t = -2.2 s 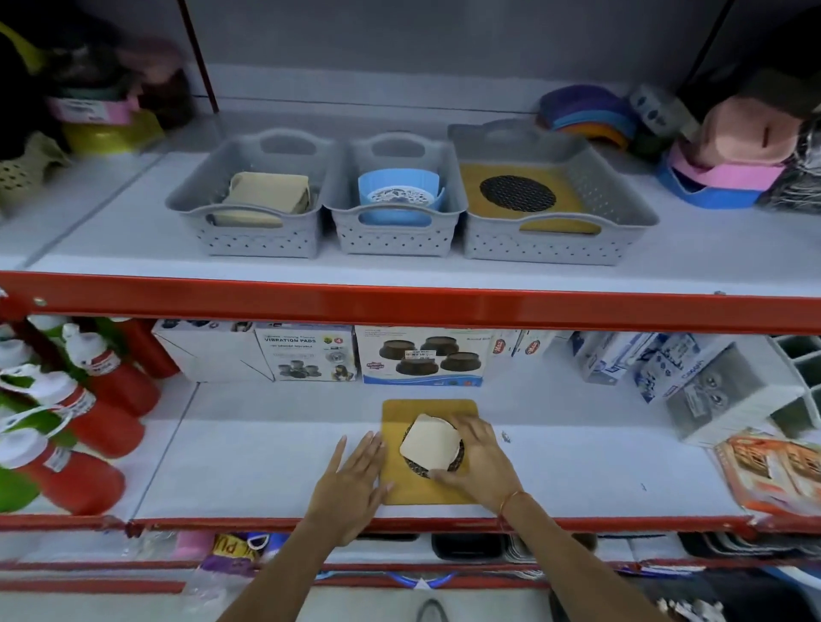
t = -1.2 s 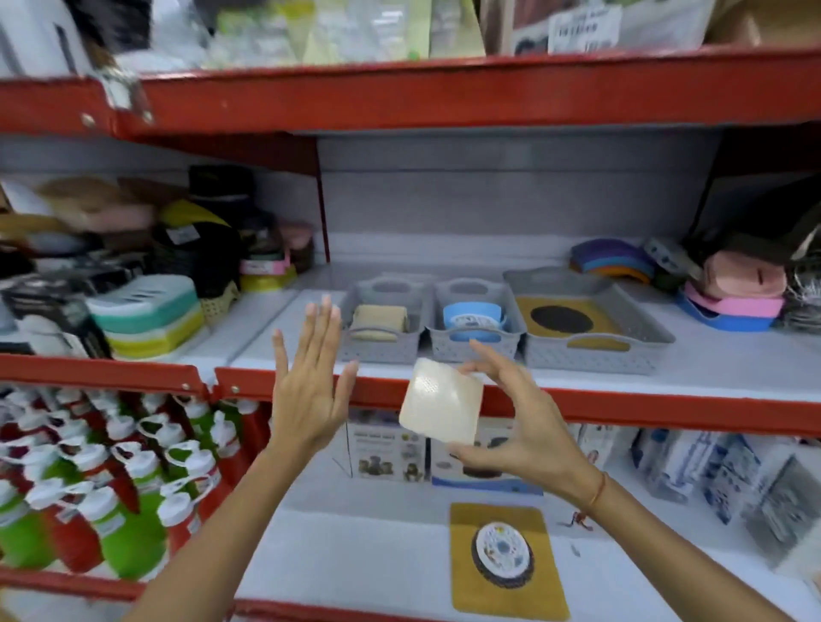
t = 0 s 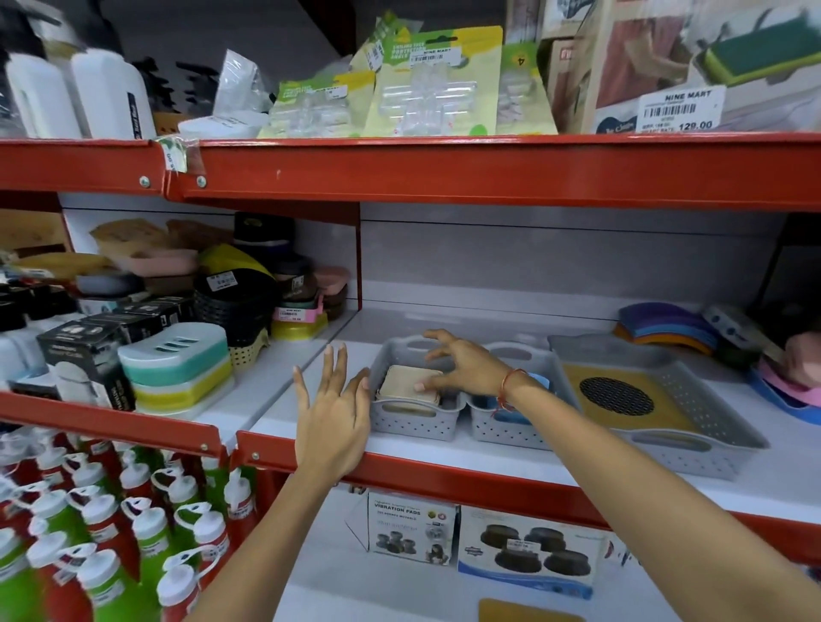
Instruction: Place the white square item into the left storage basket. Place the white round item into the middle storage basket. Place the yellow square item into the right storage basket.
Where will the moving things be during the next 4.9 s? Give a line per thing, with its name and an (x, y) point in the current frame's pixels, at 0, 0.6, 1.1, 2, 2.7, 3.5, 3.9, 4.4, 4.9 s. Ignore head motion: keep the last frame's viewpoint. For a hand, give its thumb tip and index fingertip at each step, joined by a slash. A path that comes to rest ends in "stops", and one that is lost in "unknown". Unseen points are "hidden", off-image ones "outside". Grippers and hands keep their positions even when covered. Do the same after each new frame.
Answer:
white round patterned coaster: outside outside outside (578, 571) (529, 386) (516, 390) stops
yellow square mat with black mesh circle: (529, 613) (529, 613) (529, 613) (529, 613) (529, 613) (529, 613) (529, 613) outside outside
left hand: (364, 383)/(365, 362) outside/(497, 568) outside (503, 561)/(513, 506) (482, 408)/(486, 408) (485, 408)/(489, 392) (518, 602)/(529, 563) outside outside
right hand: (414, 387)/(422, 334) (541, 572)/(542, 572) outside outside/(583, 496) (537, 408)/(527, 340) (553, 364)/(552, 346) (609, 567)/(603, 571) outside outside

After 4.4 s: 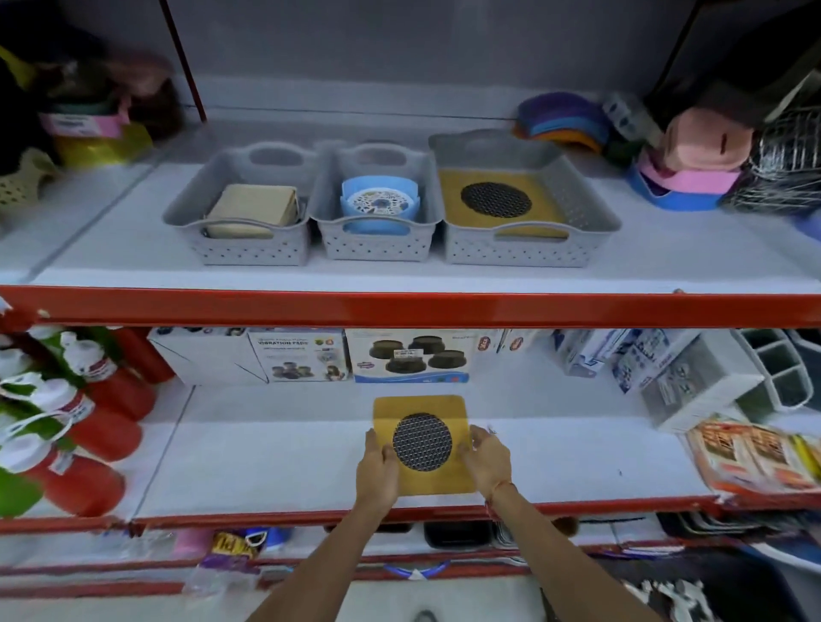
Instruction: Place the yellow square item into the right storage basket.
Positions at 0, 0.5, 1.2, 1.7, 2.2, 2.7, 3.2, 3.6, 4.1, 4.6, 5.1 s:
yellow square mat with black mesh circle: (422, 442) (423, 450) (459, 426) (568, 241) (531, 177) (509, 206) (498, 208) (491, 205) (491, 203) stops
left hand: (385, 445)/(368, 427) (379, 457)/(360, 440) (411, 471)/(387, 408) (546, 342)/(516, 248) (531, 207)/(459, 175) (502, 206)/(451, 175) (509, 225)/(467, 191) (503, 228)/(474, 193) (501, 230)/(454, 209) (485, 217)/(449, 187) (490, 185)/(452, 178)
right hand: (462, 441)/(467, 429) (464, 454)/(474, 435) (535, 465)/(545, 415) (698, 331)/(687, 213) (603, 193)/(607, 141) (577, 202)/(586, 177) (541, 229)/(520, 216) (586, 217)/(582, 198) (558, 218)/(551, 202) (527, 221)/(535, 187) (521, 206)/(526, 182)

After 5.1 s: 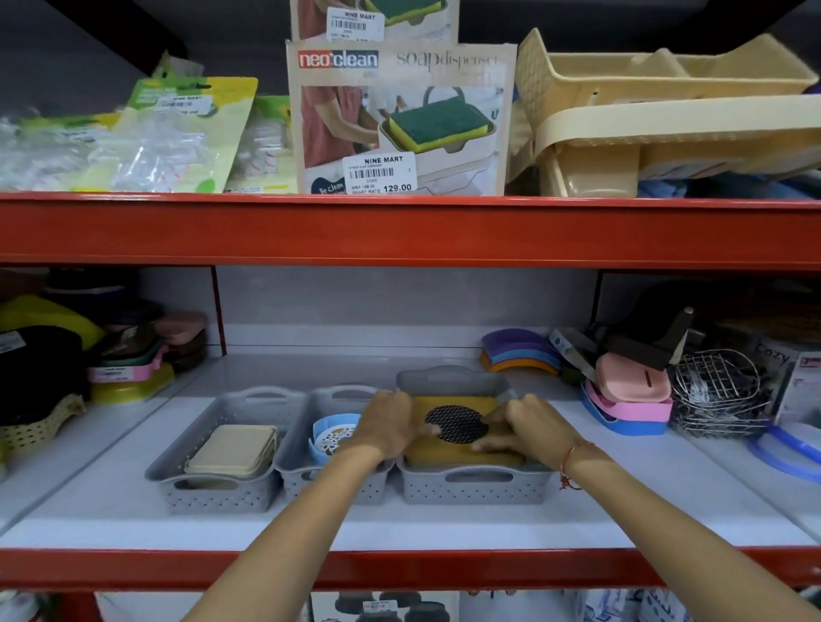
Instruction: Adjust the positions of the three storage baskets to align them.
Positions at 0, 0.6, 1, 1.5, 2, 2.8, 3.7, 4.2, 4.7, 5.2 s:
small grey basket with cream squares: (228, 453) (228, 453) (228, 453) (229, 454) (234, 451) (216, 458) (180, 499) (191, 496) (182, 501) (182, 501)
small grey basket with blue holder: (333, 445) (339, 451) (338, 450) (337, 447) (337, 447) (333, 449) (316, 487) (317, 490) (328, 494) (329, 496)
large grey basket: (467, 439) (467, 439) (467, 439) (467, 439) (467, 439) (467, 439) (467, 439) (467, 439) (464, 443) (472, 476)
left hand: (442, 428)/(412, 419) (324, 463)/(327, 440) (320, 444)/(316, 409) (175, 435)/(180, 437) (165, 449)/(181, 451) (225, 478)/(238, 459) (183, 521)/(199, 509) (189, 522)/(204, 511) (330, 524)/(338, 500) (336, 529)/(343, 516)
right hand: (472, 446)/(478, 420) (350, 461)/(365, 435) (334, 440)/(362, 412) (218, 492)/(261, 432) (229, 472)/(258, 453) (270, 479)/(288, 445) (279, 532)/(276, 514) (276, 530)/(271, 512) (441, 486)/(450, 468) (454, 524)/(449, 522)

